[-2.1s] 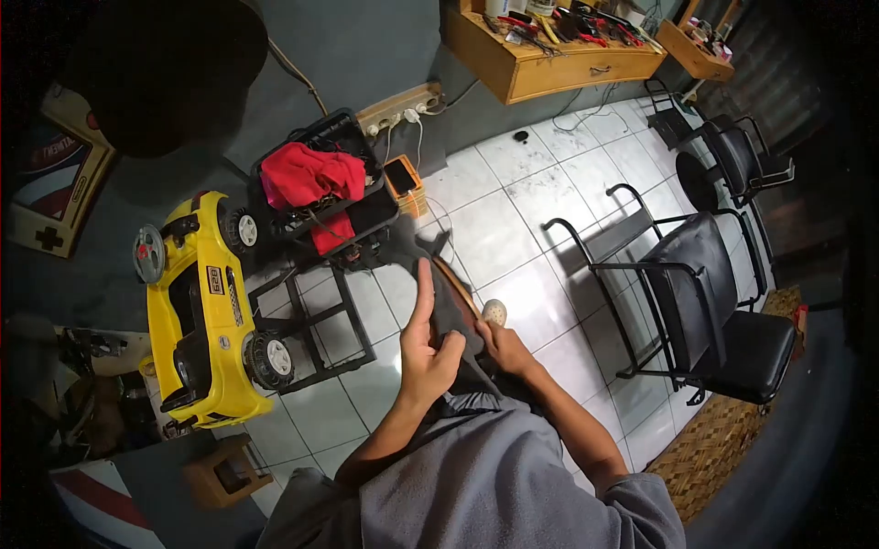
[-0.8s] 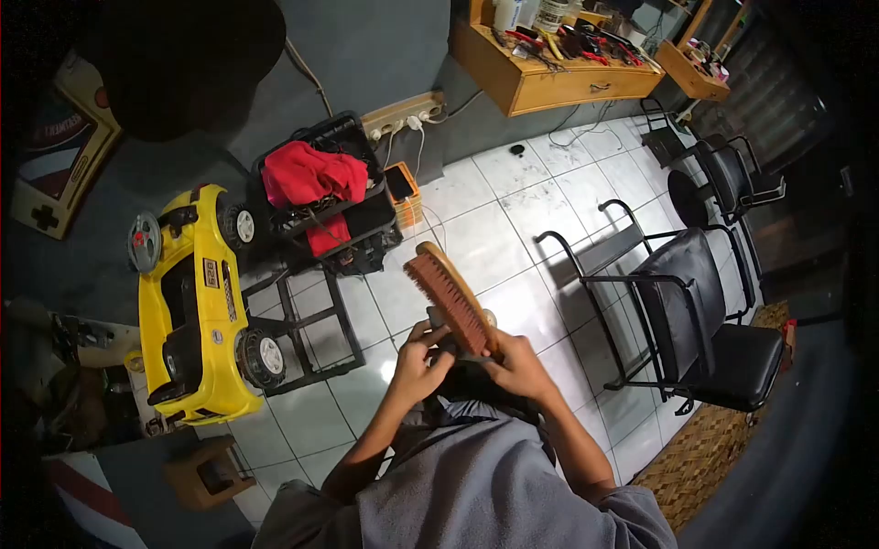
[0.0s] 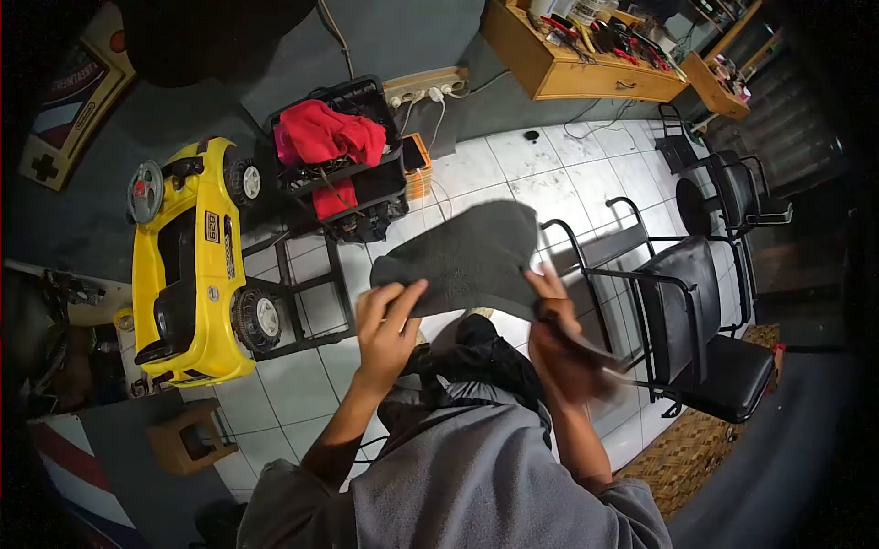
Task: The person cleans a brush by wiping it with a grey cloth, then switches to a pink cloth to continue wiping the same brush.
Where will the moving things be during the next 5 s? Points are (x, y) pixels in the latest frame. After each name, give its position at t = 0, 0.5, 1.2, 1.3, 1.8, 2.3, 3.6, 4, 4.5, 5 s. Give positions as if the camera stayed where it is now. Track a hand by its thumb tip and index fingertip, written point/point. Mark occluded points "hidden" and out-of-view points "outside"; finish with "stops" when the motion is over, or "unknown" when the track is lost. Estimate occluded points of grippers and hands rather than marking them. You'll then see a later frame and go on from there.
wooden hand brush: (577, 357) (582, 285) (625, 357) (595, 380) (594, 301) (478, 309) (600, 231) (596, 260) (607, 246) (579, 260)
dark grey cloth: (464, 261) (472, 285) (493, 277) (487, 252) (469, 293) (456, 350) (591, 283) (625, 263) (616, 279) (607, 282)
left hand: (405, 312)/(416, 291) (400, 295)/(419, 266) (396, 297)/(427, 267) (406, 311)/(434, 286) (393, 307)/(414, 285) (409, 374)/(422, 362) (594, 297)/(584, 299) (630, 257)/(623, 257) (614, 278)/(608, 283) (601, 269)/(593, 271)
right hand: (530, 299)/(536, 286) (545, 299)/(545, 279) (564, 292)/(560, 271) (558, 300)/(554, 282) (549, 297)/(540, 287) (517, 343)/(515, 337) (611, 276)/(615, 272) (628, 281)/(613, 298) (629, 269)/(615, 299) (599, 277)/(594, 303)

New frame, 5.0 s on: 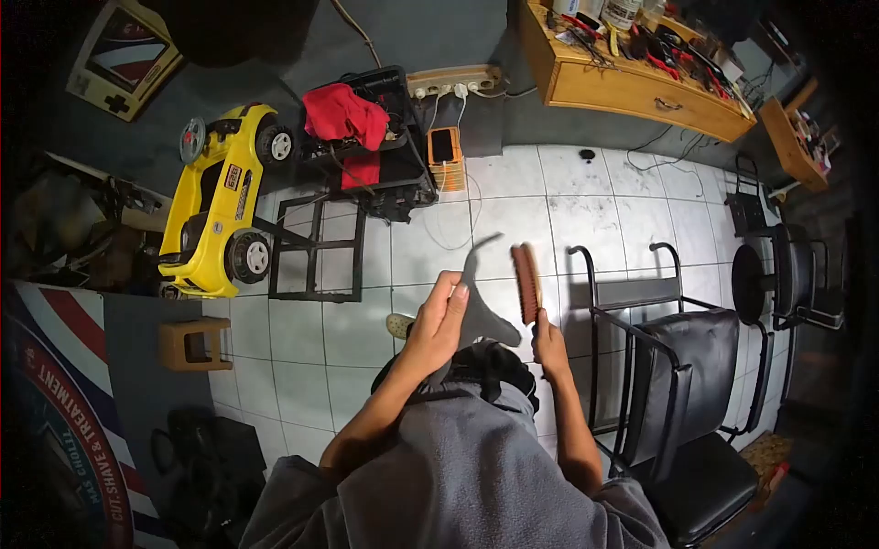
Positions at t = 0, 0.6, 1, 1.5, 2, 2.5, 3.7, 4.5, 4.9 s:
wooden hand brush: (527, 285) (503, 296) (490, 305) (486, 267) (496, 273) (487, 317) (473, 304) (451, 301) (491, 256)
dark grey cloth: (477, 307) (448, 288) (455, 289) (448, 311) (440, 315) (417, 314) (413, 304) (369, 279) (379, 277)
left hand: (463, 288)/(466, 289) (436, 262)/(439, 260) (445, 256)/(446, 249) (456, 276)/(460, 277) (443, 299)/(454, 295) (414, 313)/(425, 300) (404, 279)/(413, 264) (377, 281)/(331, 235) (401, 295)/(356, 236)
right hand: (543, 311)/(534, 339) (518, 319)/(517, 344) (501, 314)/(498, 328) (506, 311)/(495, 332) (519, 306)/(512, 330) (505, 332)/(522, 344) (481, 325)/(479, 341) (475, 327)/(481, 334) (504, 298)/(493, 325)

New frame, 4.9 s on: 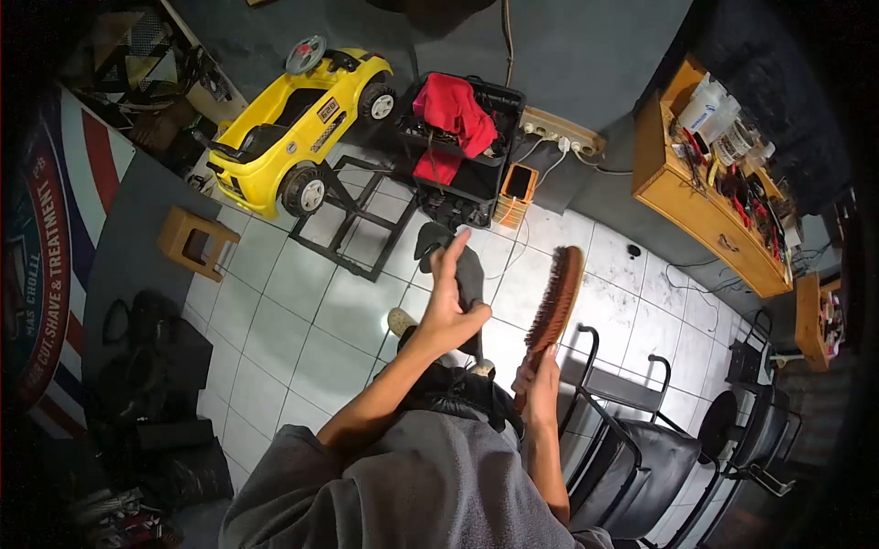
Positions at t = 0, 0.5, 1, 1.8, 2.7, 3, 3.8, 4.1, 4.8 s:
wooden hand brush: (555, 305) (501, 330) (490, 353) (515, 314) (534, 301) (514, 325) (537, 352) (550, 331) (535, 328)
dark grey cloth: (464, 277) (453, 271) (457, 270) (472, 256) (490, 294) (505, 298) (530, 343) (534, 341) (536, 357)
left hand: (473, 302)/(464, 231) (466, 296)/(431, 216) (466, 287)/(424, 212) (474, 271)/(424, 211) (502, 320)/(480, 246) (508, 333)/(498, 250) (512, 352)/(542, 305) (514, 348)/(533, 342) (512, 354)/(525, 352)
right hand: (549, 345)/(527, 364) (513, 360)/(514, 375) (498, 362)/(501, 370) (524, 353)/(514, 368) (537, 350)/(512, 360) (521, 356)/(515, 366) (542, 378)/(532, 393) (557, 377)/(531, 385) (549, 373)/(527, 373)

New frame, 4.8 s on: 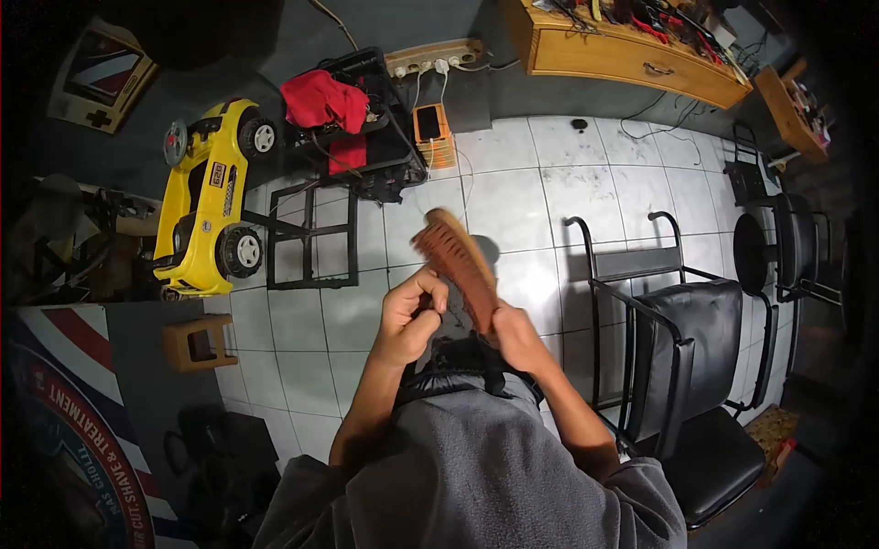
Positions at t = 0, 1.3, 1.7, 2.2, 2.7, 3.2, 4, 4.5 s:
wooden hand brush: (459, 269) (432, 230) (403, 254) (371, 334) (399, 248) (395, 295) (388, 331) (318, 329)
dark grey cloth: (456, 305) (404, 298) (322, 238) (272, 282) (317, 306) (356, 327) (295, 295) (291, 318)
left hand: (432, 313)/(435, 309) (365, 289)/(356, 282) (282, 289)/(275, 267) (239, 288)/(231, 261) (270, 293)/(276, 275) (318, 328)/(325, 321) (286, 284)/(288, 274) (287, 326)/(289, 305)
right hand: (495, 308)/(479, 316) (476, 285)/(472, 275) (409, 294)/(408, 265) (341, 307)/(332, 281) (390, 316)/(385, 295) (410, 344)/(412, 316) (369, 335)/(388, 332) (303, 317)/(306, 309)

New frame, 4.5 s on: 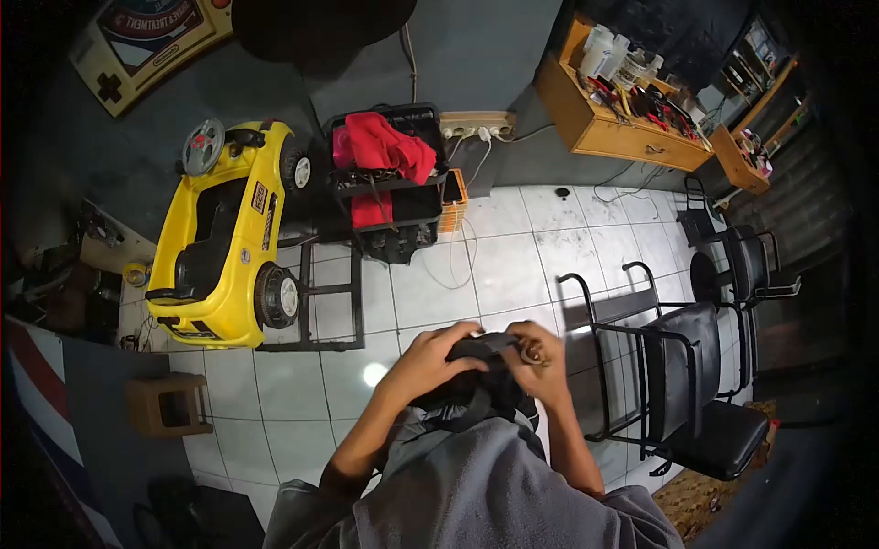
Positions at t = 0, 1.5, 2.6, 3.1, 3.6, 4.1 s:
wooden hand brush: (532, 353) (579, 331) (608, 328) (602, 320) (619, 321) (641, 320)
dark grey cloth: (483, 351) (475, 307) (566, 282) (587, 268) (591, 294) (594, 299)
left hand: (483, 360)/(477, 338) (392, 336)/(399, 329) (533, 288)/(524, 275) (575, 294)/(574, 276) (569, 294)/(576, 284) (552, 279)/(559, 270)
right hand: (503, 346)/(509, 337) (581, 317)/(578, 317) (598, 304)/(601, 308) (584, 297)/(591, 291) (602, 310)/(612, 294) (624, 315)/(633, 299)

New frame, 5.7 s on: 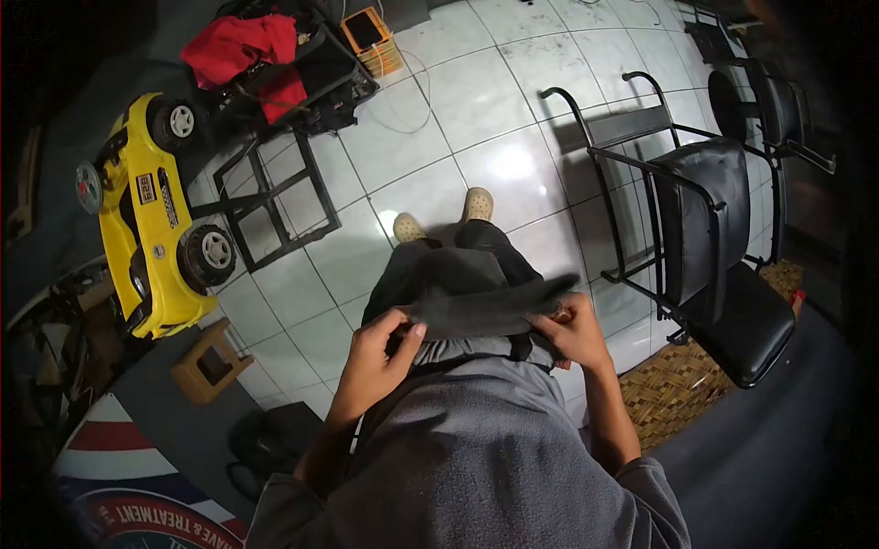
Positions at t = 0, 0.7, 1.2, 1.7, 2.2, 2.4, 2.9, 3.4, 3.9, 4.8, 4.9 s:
wooden hand brush: (560, 327) (534, 311) (587, 204) (597, 252) (613, 241) (622, 255) (602, 232) (518, 189) (342, 134) (364, 126) (353, 124)
dark grey cloth: (481, 302) (462, 286) (468, 217) (492, 186) (513, 221) (527, 249) (515, 157) (410, 138) (311, 90) (345, 77) (350, 76)
left hand: (420, 332)/(418, 321) (431, 336)/(427, 313) (408, 197)/(396, 184) (406, 172)/(466, 151) (481, 231)/(469, 205) (507, 255)/(491, 222) (415, 191)/(492, 159) (398, 164)/(404, 146) (281, 130)/(294, 119) (326, 81)/(332, 95) (329, 87)/(332, 97)
right hand: (525, 320)/(531, 312) (510, 322)/(514, 292) (544, 198)/(563, 183) (568, 177)/(560, 155) (578, 221)/(569, 211) (593, 204)/(567, 198) (570, 149)/(578, 147) (474, 109)/(485, 128) (341, 83)/(350, 89) (303, 129)/(319, 108) (309, 115)/(326, 99)

